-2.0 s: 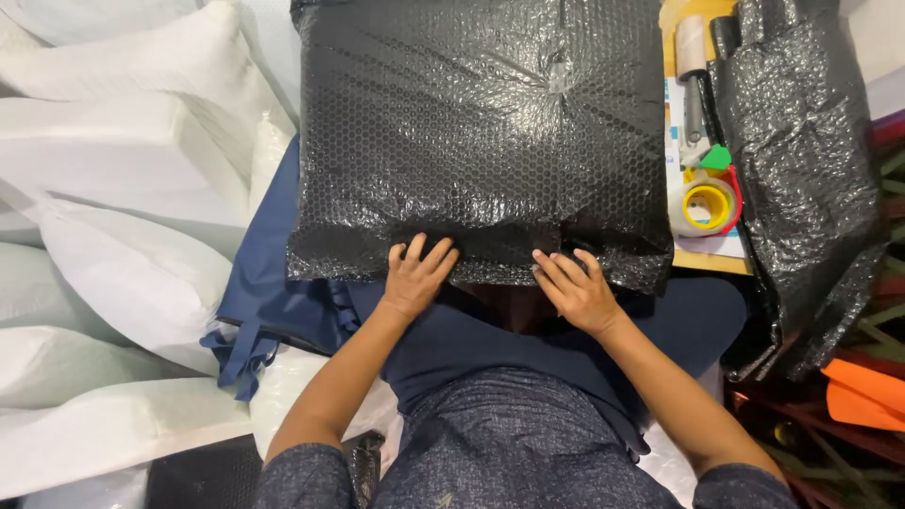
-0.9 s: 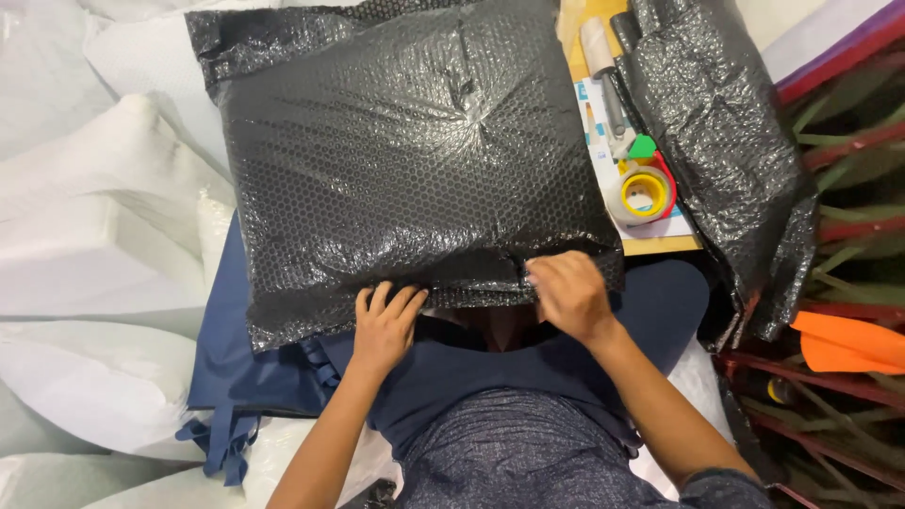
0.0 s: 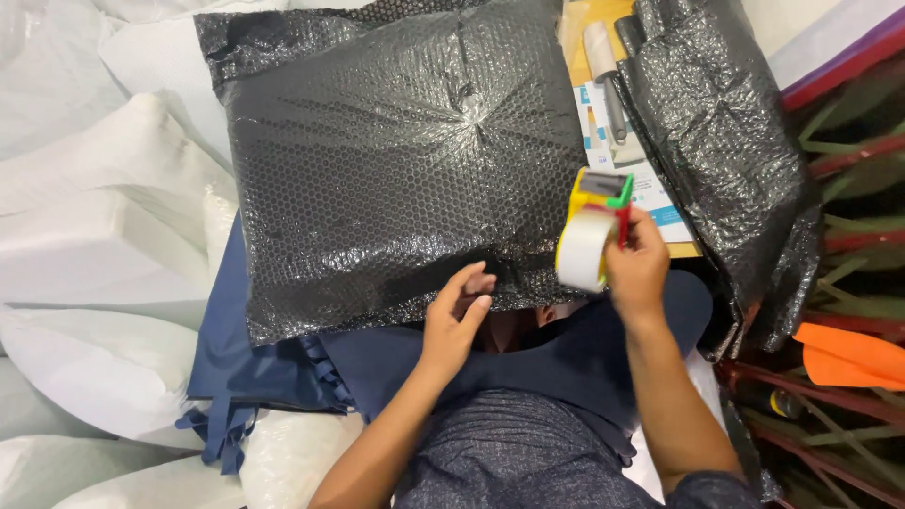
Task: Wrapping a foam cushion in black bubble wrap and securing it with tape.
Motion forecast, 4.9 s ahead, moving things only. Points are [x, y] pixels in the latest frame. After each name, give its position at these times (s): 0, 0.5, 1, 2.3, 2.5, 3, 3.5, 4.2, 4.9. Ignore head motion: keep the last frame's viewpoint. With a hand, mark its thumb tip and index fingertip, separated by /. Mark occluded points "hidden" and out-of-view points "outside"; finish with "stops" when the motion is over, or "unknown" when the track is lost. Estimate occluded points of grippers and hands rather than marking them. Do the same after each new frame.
colorful tape dispenser: [594, 229] [479, 292] [475, 312] [464, 325] [470, 323] [465, 320] [454, 318] stops
left hand: [488, 299]/[484, 265] [491, 298]/[465, 251] [481, 309]/[472, 267] [476, 300]/[482, 272] [475, 296]/[486, 277] [473, 289]/[482, 278] [469, 291]/[472, 275] [459, 276]/[481, 268] [468, 291]/[469, 280]
right hand: [609, 227]/[611, 208] [522, 270]/[522, 238] [487, 286]/[495, 285] [488, 287]/[494, 290] [492, 284]/[498, 285] [490, 269]/[498, 278] [482, 294]/[486, 285] [488, 270]/[494, 275] [486, 295]/[485, 281]

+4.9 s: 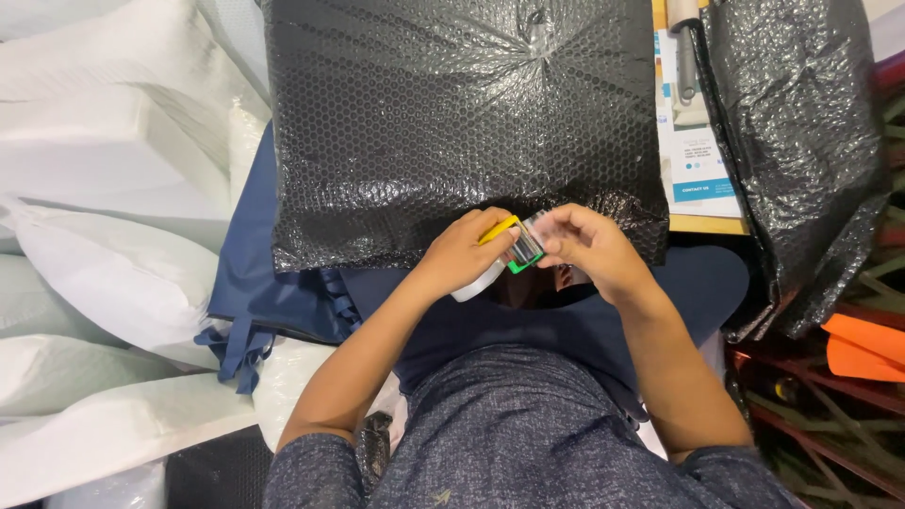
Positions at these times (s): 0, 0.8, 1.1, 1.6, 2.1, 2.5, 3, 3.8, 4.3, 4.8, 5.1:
colorful tape dispenser: [499, 256] [513, 254] [519, 255] [577, 296] [593, 255] [660, 221] [712, 144] [708, 151] stops
piece of clear tape: hidden hidden hidden [588, 256] hidden hidden hidden [565, 236] [549, 249] [517, 228] [512, 229]
left hand: [518, 234]/[517, 224] [526, 258]/[520, 230] [532, 264]/[524, 232] [586, 314]/[587, 266] [571, 208]/[609, 205] [601, 170]/[639, 143] [456, 267]/[461, 248] [569, 251]/[559, 210] [549, 251]/[547, 226] [501, 232]/[513, 228] [508, 238]/[518, 241]
right hand: [536, 241]/[533, 227] [531, 239]/[533, 240] [536, 242]/[540, 245] [597, 222]/[594, 228] [600, 266]/[599, 255] [670, 236]/[669, 232] [712, 155]/[717, 151] [577, 228]/[580, 200] [558, 232]/[548, 206] [574, 243]/[531, 242] [528, 238]/[518, 250]

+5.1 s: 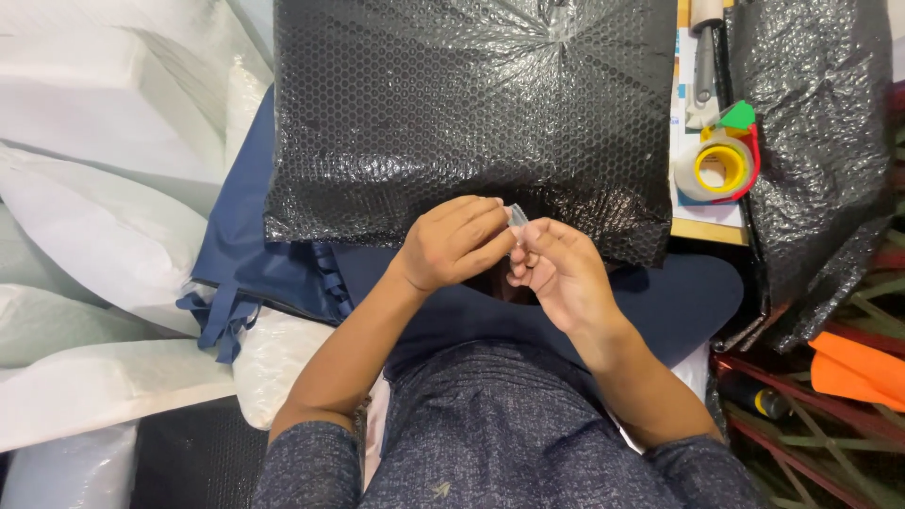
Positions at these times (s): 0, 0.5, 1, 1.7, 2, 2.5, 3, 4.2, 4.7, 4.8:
piece of clear tape: [516, 218] [526, 219] [518, 225] [507, 234] [586, 210] [513, 255] [521, 237] [529, 207] [551, 238] [558, 233]
left hand: [511, 225]/[522, 230] [494, 213]/[499, 194] [514, 229]/[512, 225] [507, 241]/[503, 233] [472, 255]/[471, 238] [460, 237]/[457, 242] [458, 230]/[459, 227] [463, 227]/[471, 219] [502, 217]/[519, 198] [507, 213]/[525, 199]
right hand: [530, 230]/[519, 241] [530, 227]/[526, 234] [527, 232]/[520, 232] [508, 232]/[512, 229] [585, 210]/[596, 209] [507, 273]/[513, 252] [519, 243]/[513, 239] [523, 224]/[524, 230] [541, 245]/[555, 237] [555, 236]/[566, 230]

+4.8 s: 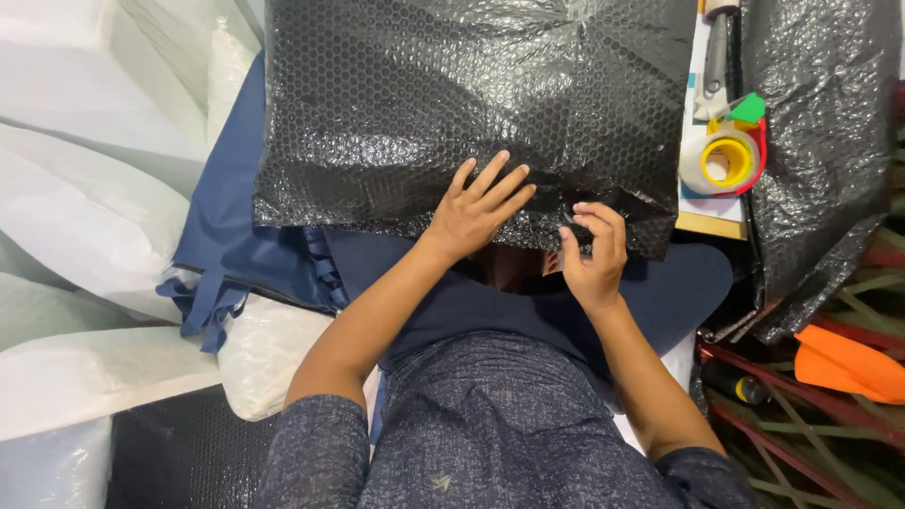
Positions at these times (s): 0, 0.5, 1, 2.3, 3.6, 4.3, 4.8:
piece of clear tape: [567, 222] [531, 237] [504, 225] [534, 188] [534, 190] [534, 167] [537, 163]
left hand: [515, 200]/[534, 186] [511, 219]/[526, 206] [483, 228]/[501, 212] [462, 201]/[463, 198] [462, 178]/[460, 172] [457, 176]/[464, 173] [475, 177]/[464, 172]
right hand: [563, 225]/[576, 220] [522, 253]/[531, 236] [519, 240]/[497, 232] [529, 198]/[536, 199] [529, 189]/[539, 189] [527, 171]/[538, 162] [528, 171]/[538, 158]

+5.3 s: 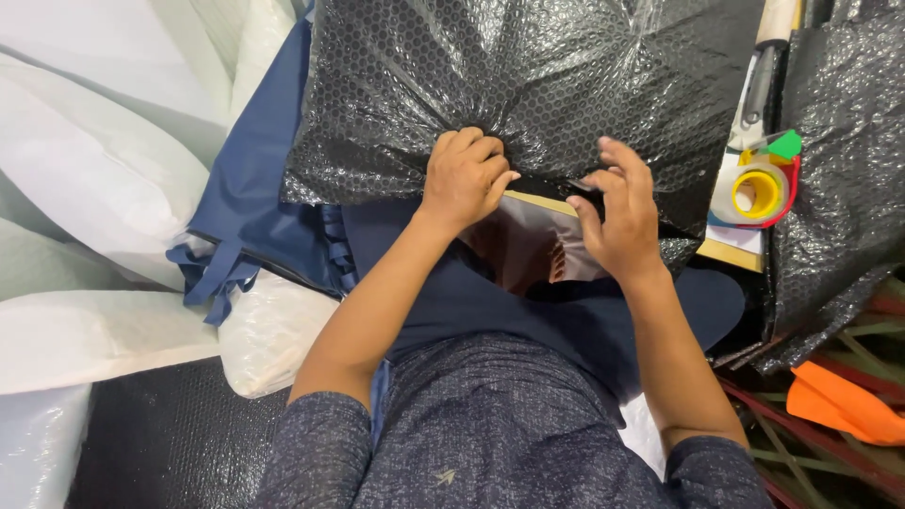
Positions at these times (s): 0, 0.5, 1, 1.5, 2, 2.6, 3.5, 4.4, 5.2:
cushion in black bubble wrap: [532, 59] [528, 57] [524, 58] [526, 55] [525, 54] [524, 57] [525, 56] [550, 31] [558, 45]
piece of clear tape: [583, 184] [533, 184] [529, 181] [528, 175] [530, 171] [534, 168] [529, 171] [535, 180] [535, 180]
right hand: [568, 192]/[590, 181] [538, 184]/[532, 181] [534, 186]/[534, 183] [531, 183]/[537, 177] [531, 179]/[541, 175] [534, 177]/[553, 172] [538, 175]/[570, 176] [610, 257]/[643, 232] [688, 222]/[694, 209]

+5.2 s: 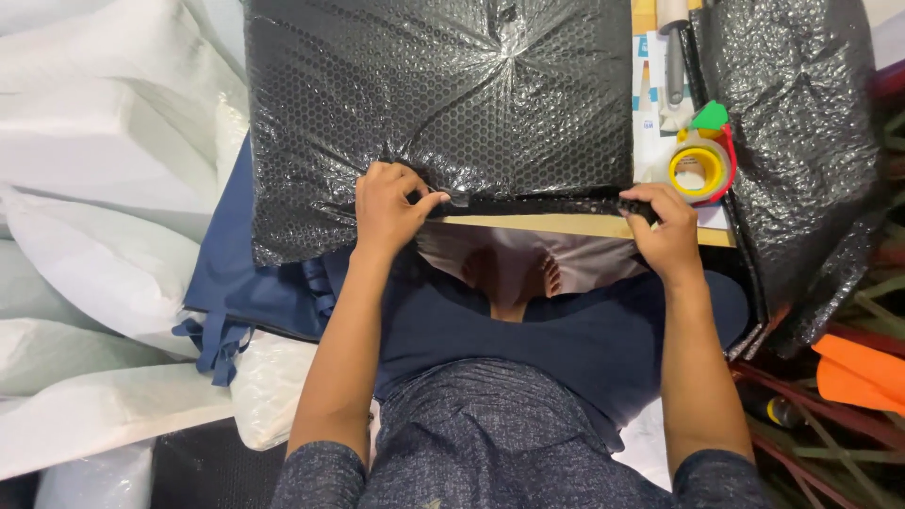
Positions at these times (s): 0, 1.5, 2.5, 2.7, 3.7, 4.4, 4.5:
cushion in black bubble wrap: [441, 82] [426, 80] [400, 92] [408, 89] [406, 81] [402, 85] [405, 91]
left hand: [445, 197]/[423, 201] [274, 269]/[284, 247] [273, 239]/[263, 232] [289, 233]/[283, 233] [275, 278]/[264, 245] [262, 231]/[261, 226] [259, 231]/[259, 227]
right hand: [626, 209]/[622, 195] [643, 187]/[650, 178] [336, 263]/[318, 252] [321, 262]/[301, 238] [346, 230]/[322, 225] [307, 245]/[299, 243] [315, 242]/[308, 243]

